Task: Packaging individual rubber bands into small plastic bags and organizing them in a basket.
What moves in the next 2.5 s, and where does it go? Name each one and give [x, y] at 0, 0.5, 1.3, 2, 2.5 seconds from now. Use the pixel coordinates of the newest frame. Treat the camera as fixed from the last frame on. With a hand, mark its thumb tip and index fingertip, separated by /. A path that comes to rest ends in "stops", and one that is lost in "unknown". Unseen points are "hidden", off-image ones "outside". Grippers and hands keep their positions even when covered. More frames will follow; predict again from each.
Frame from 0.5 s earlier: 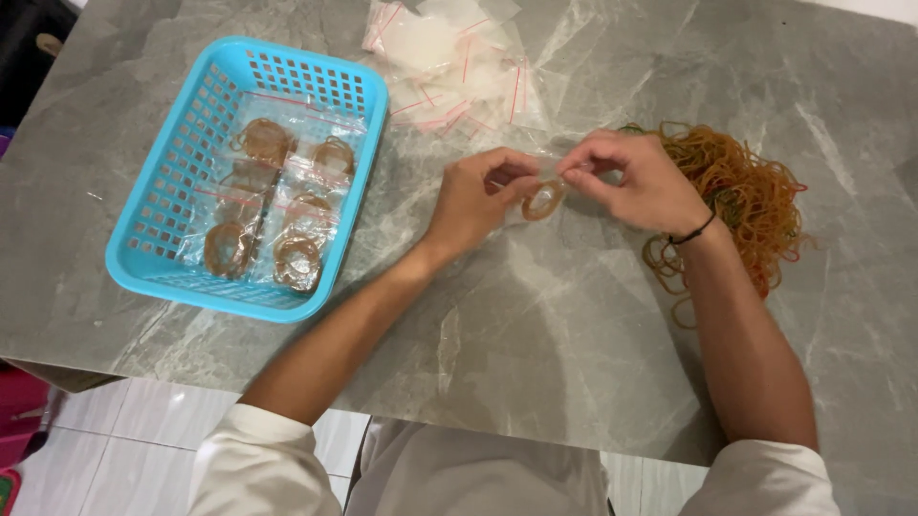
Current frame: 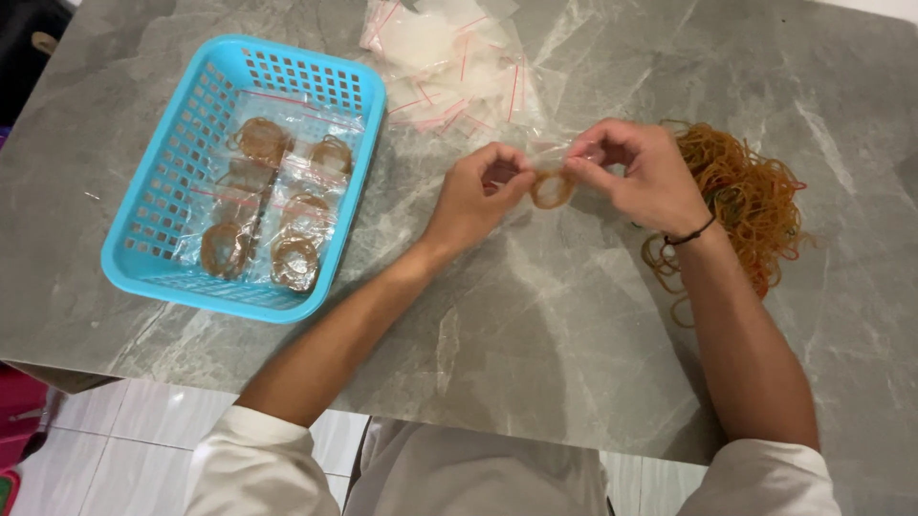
small clear zip bag with rubber bands: [549, 181] [553, 190] [535, 191] [540, 195] [529, 183]
left hand: [535, 175]/[528, 167] [541, 186]/[529, 170] [522, 161]/[527, 157] [520, 157]/[522, 154] [507, 148]/[502, 133]
right hand: [563, 164]/[566, 151] [568, 163]/[569, 157] [542, 197]/[551, 194] [540, 186]/[545, 179] [544, 198]/[541, 185]

